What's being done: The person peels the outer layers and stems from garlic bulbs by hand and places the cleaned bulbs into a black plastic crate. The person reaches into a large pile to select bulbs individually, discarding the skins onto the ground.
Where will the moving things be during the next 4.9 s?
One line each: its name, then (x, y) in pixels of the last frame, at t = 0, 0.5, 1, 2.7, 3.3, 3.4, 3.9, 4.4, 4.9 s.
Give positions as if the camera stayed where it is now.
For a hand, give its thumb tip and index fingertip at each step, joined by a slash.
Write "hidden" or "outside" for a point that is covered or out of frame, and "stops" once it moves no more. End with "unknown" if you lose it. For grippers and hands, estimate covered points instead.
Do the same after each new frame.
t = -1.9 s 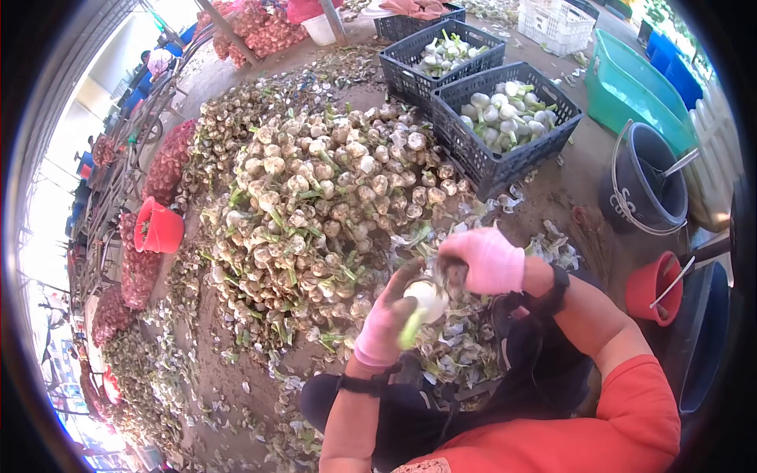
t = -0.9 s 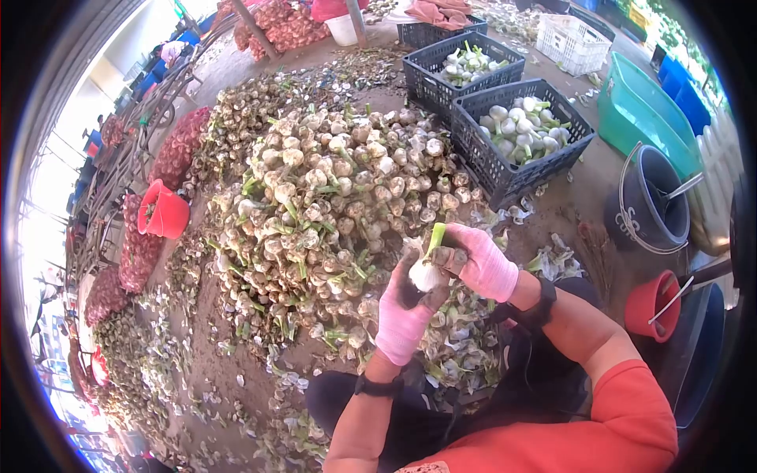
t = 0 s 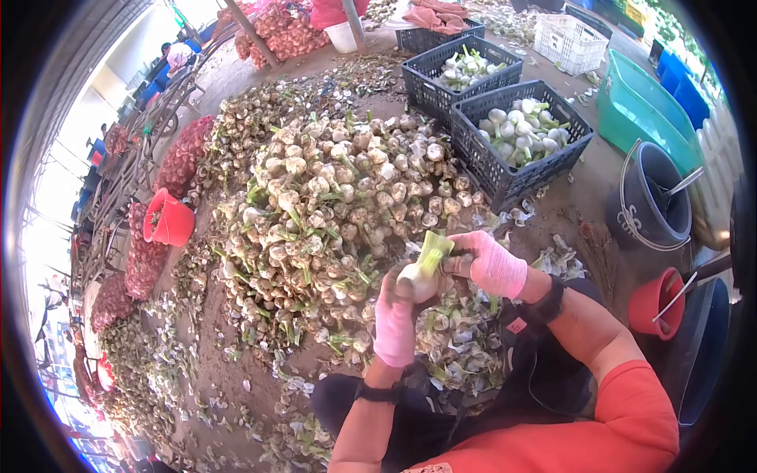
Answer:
large garlic bulb with green stem: (419, 280) (432, 293) (428, 288) hidden hidden hidden hidden hidden hidden
left hand: (407, 278)/(413, 263) (443, 314)/(428, 268) (435, 301)/(423, 267) (423, 284)/(408, 263) (338, 288)/(323, 269) (337, 286)/(325, 268) (358, 273)/(343, 256) (312, 283)/(305, 271) (333, 293)/(335, 286)
right hand: (442, 268)/(432, 264) (467, 250)/(452, 236) (453, 278)/(442, 268) (428, 241)/(424, 240) (454, 294)/(448, 293) (429, 295)/(425, 291) (397, 294)/(390, 284) (409, 251)/(408, 259) (329, 283)/(323, 275)

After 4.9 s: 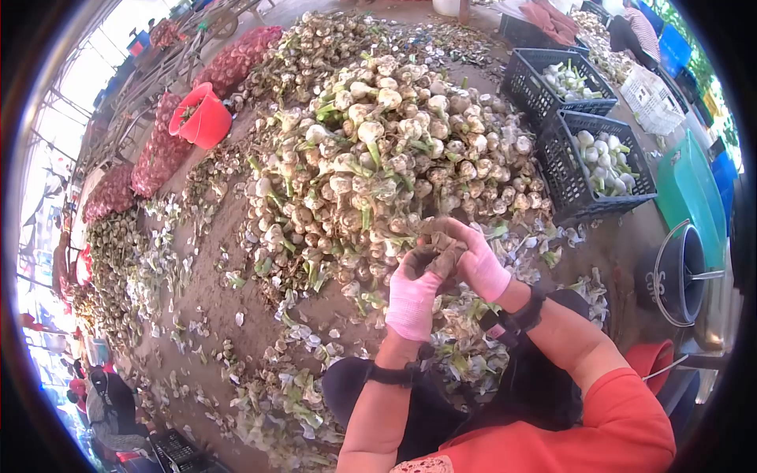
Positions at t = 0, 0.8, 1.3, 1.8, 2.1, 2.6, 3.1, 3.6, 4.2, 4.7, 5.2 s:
small garlic bulb with short stem: hidden hidden hidden (439, 259) (453, 259) (506, 257) (507, 256) (513, 265) (528, 274) (516, 271) (514, 278)
left hand: (444, 256)/(439, 247) (463, 270)/(441, 233) (379, 273)/(353, 246) (422, 292)/(431, 242) (459, 285)/(446, 243) (511, 274)/(494, 240) (519, 278)/(498, 238) (514, 260)/(513, 250) (537, 292)/(524, 258) (523, 282)/(511, 256) (510, 275)/(510, 257)
right hand: (437, 243)/(427, 230) (448, 257)/(424, 250) (402, 237)/(395, 219) (441, 273)/(426, 258) (487, 259)/(476, 234) (516, 251)/(505, 239) (523, 251)/(516, 246) (539, 266)/(530, 250) (537, 242)/(530, 233) (537, 273)/(528, 258) (534, 267)/(532, 257)

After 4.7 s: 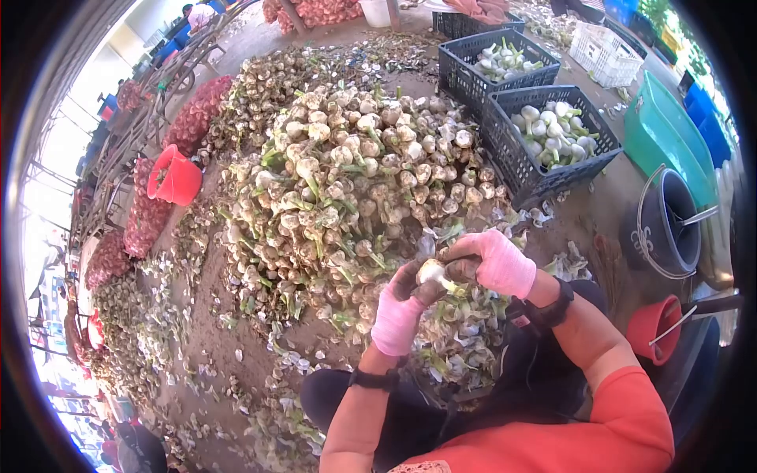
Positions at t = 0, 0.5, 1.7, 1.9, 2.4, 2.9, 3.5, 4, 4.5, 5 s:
garlic bulb with long green stem: hidden hidden hidden hidden hidden hidden (371, 260) (400, 266) (415, 257) (411, 261)
left hand: (434, 284)/(427, 260) (420, 279)/(429, 261) (433, 287)/(431, 269) (436, 294)/(434, 272) (435, 284)/(422, 274) (434, 308)/(420, 273) (379, 293)/(362, 251) (424, 280)/(393, 251) (435, 271)/(399, 240) (389, 256)/(413, 252)
right hand: (453, 272)/(443, 259) (450, 267)/(446, 257) (454, 271)/(440, 265) (457, 277)/(447, 268) (440, 299)/(428, 269) (405, 236)/(399, 228) (403, 257)/(398, 255) (432, 238)/(409, 234) (425, 243)/(411, 238) (431, 254)/(422, 254)

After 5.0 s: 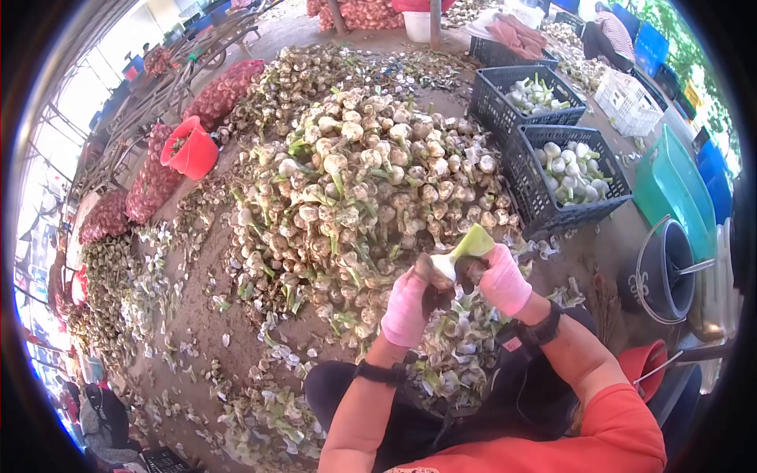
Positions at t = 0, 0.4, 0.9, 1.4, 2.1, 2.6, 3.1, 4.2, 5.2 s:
garlic bulb with long green stem: (440, 268) (443, 271) (463, 278) (465, 282) (457, 290) hidden hidden hidden hidden
left hand: (424, 260)/(443, 260) (462, 286)/(443, 256) (468, 293)/(457, 258) (462, 283)/(461, 268) (458, 292)/(441, 270) (468, 314)/(471, 298) (455, 298)/(447, 267) (425, 283)/(403, 247) (418, 277)/(374, 256)
right hand: (460, 264)/(450, 263) (475, 266)/(470, 260) (489, 281)/(477, 254) (487, 281)/(485, 271) (470, 310)/(457, 268) (483, 188)/(472, 176) (398, 257)/(396, 248) (444, 242)/(428, 232) (445, 243)/(436, 236)

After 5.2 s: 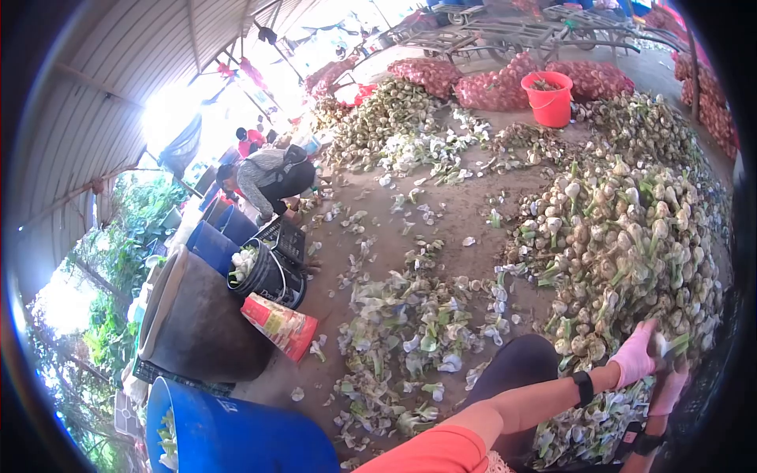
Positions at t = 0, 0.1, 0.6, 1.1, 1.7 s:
garlic bulb with pale green stem: (660, 345) (661, 342) (656, 377) (656, 361) (647, 383)
left hand: (656, 351)/(656, 312) (659, 352)/(659, 318) (648, 382)/(665, 361) (661, 361)/(661, 346) (656, 364)/(655, 375)
right hand: (674, 351)/(673, 342) (672, 351)/(669, 346) (663, 366)/(670, 353) (666, 371)/(669, 359) (667, 375)/(671, 368)

